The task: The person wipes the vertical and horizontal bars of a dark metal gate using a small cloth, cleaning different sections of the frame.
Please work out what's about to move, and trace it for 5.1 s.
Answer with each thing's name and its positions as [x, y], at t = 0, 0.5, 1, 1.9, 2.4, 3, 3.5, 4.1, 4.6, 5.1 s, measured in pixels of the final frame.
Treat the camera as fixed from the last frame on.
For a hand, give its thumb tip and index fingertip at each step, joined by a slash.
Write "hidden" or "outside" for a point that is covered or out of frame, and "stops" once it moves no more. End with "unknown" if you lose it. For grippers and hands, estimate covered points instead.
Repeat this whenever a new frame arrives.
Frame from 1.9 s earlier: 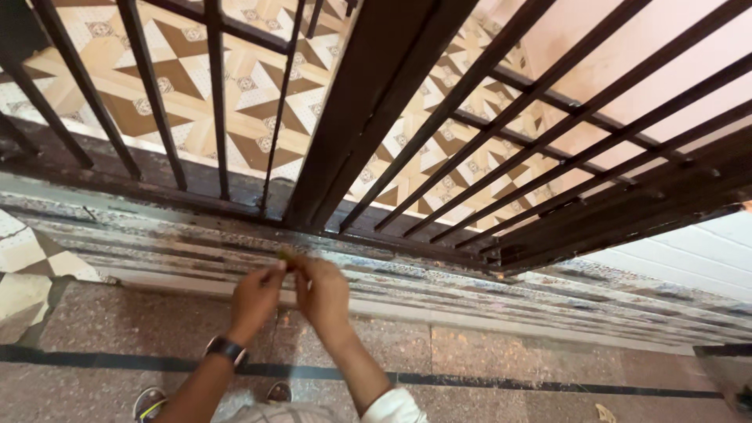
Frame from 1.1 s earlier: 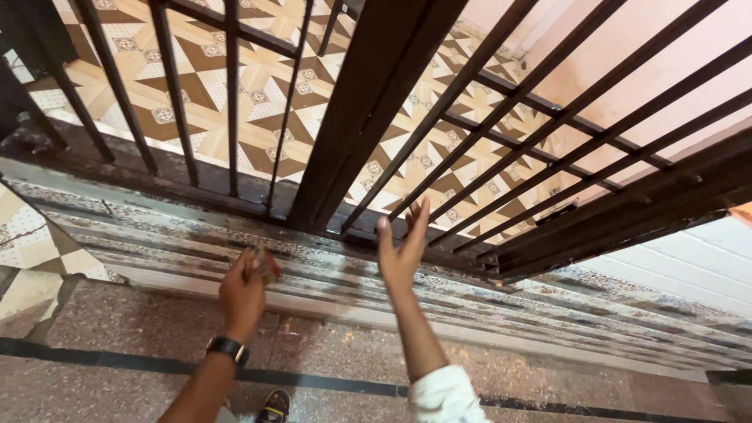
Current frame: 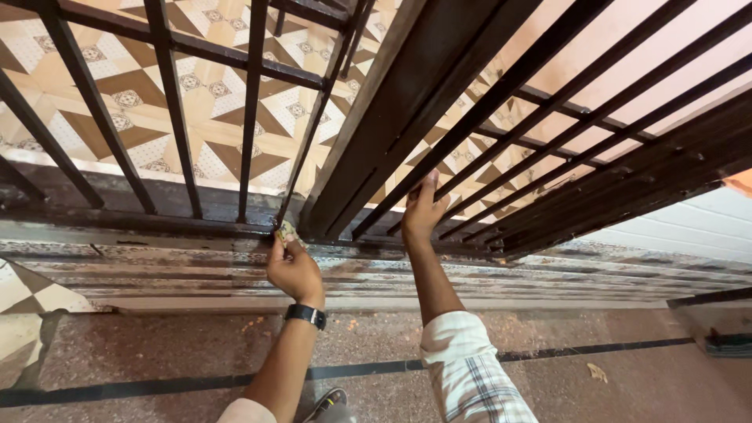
small multicolored cloth: [287, 233] [298, 217] [296, 213] [313, 185] [327, 165] [334, 157] [343, 130] [349, 114] [358, 87] [339, 110]
left hand: [289, 232]/[284, 225] [304, 224]/[298, 213] [299, 231]/[295, 213] [315, 213]/[308, 187] [358, 226]/[317, 169] [374, 219]/[323, 160] [394, 194]/[328, 134] [394, 172]/[336, 113] [387, 161]/[339, 88] [361, 155]/[327, 100]

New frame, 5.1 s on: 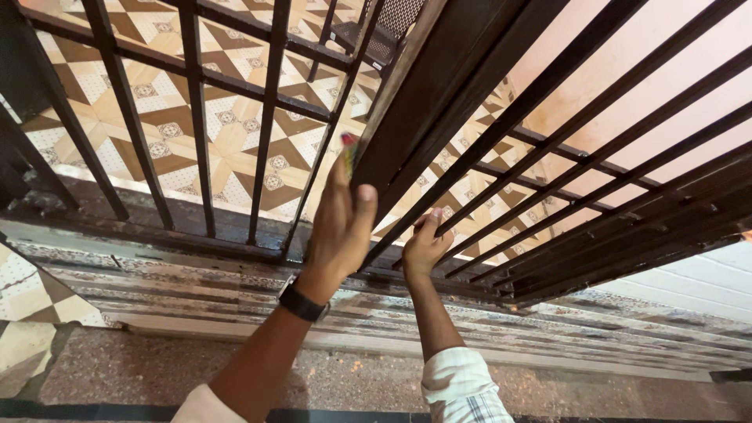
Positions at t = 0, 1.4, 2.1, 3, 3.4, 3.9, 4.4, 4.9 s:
small multicolored cloth: [349, 153] [362, 146] [351, 159] [378, 111] [354, 149] [358, 130] [432, 19] [457, 9]
left hand: [365, 193]/[341, 145] [393, 206]/[350, 135] [387, 198]/[346, 148] [416, 177]/[369, 106] [388, 204]/[351, 144] [393, 192]/[351, 124] [476, 94]/outside [506, 132]/[429, 3]

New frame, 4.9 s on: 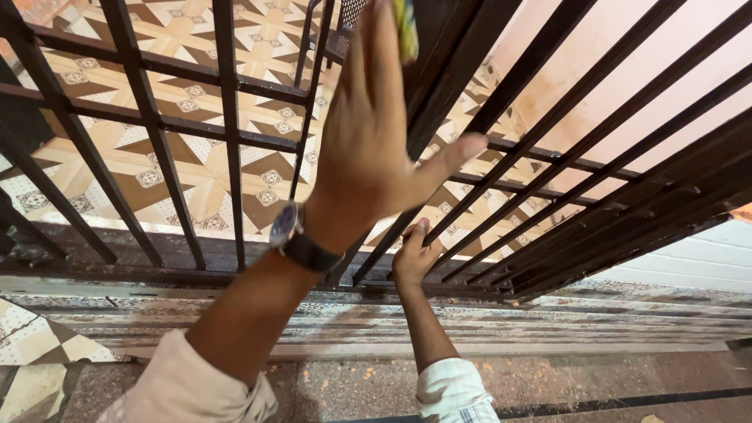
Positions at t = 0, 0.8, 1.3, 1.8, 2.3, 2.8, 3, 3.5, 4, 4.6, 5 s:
small multicolored cloth: [405, 28] [316, 219] [305, 246] [294, 259] [303, 302] [289, 320] [296, 307] [278, 277] [279, 274] stops
left hand: [474, 146]/[376, 25] [361, 270]/[310, 219] [320, 265]/[305, 247] [300, 280]/[298, 262] [284, 304]/[291, 297] [272, 321]/[264, 307] [238, 311]/[233, 293] [240, 329]/[240, 269] [240, 324]/[240, 266] [243, 328]/[240, 267] [232, 316]/[232, 278]
right hand: [426, 221]/[405, 238] [430, 221]/[409, 237] [426, 220]/[407, 236] [424, 217]/[406, 234] [404, 274]/[432, 248] [285, 320]/[282, 318] [284, 309]/[291, 306] [284, 292]/[279, 274] [283, 290]/[282, 259] [279, 298]/[278, 273] [283, 293]/[282, 270]

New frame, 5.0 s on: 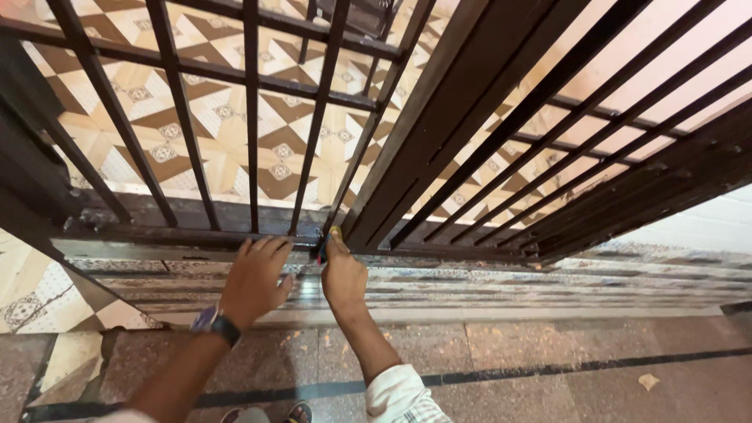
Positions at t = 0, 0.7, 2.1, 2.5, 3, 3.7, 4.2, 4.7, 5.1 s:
small multicolored cloth: [331, 240] [361, 278] [342, 250] [335, 254] [336, 259] [352, 237] [345, 241] [346, 239] [341, 250]
left hand: [290, 280]/[288, 244] [286, 203]/[275, 179] [289, 225]/[298, 225] [285, 224]/[297, 214] [286, 222]/[295, 219] stops
right hand: [333, 260]/[331, 237] [362, 286]/[357, 283] [333, 252]/[335, 236] [334, 264]/[334, 241] [333, 262]/[334, 247] [342, 237]/[339, 228] [337, 243]/[336, 227] [338, 241]/[339, 226] [334, 253]/[336, 237]

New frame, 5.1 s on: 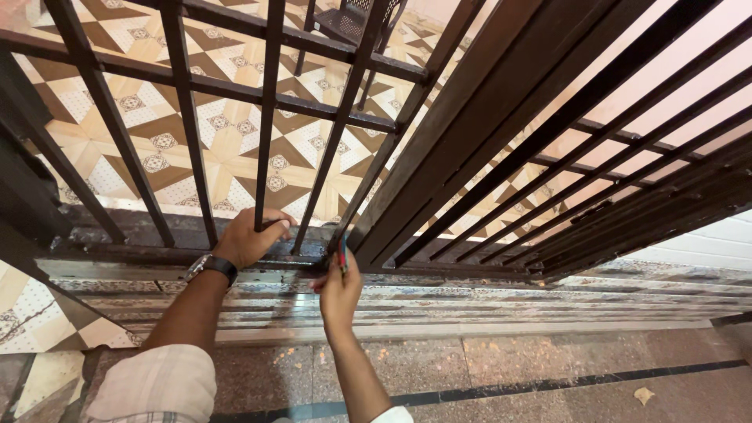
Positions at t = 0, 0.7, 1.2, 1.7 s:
small multicolored cloth: [342, 255] [355, 235] [352, 248] [355, 232]
right hand: [335, 257]/[336, 242] [349, 233]/[340, 229] [345, 253]/[336, 248] [347, 234]/[336, 230]

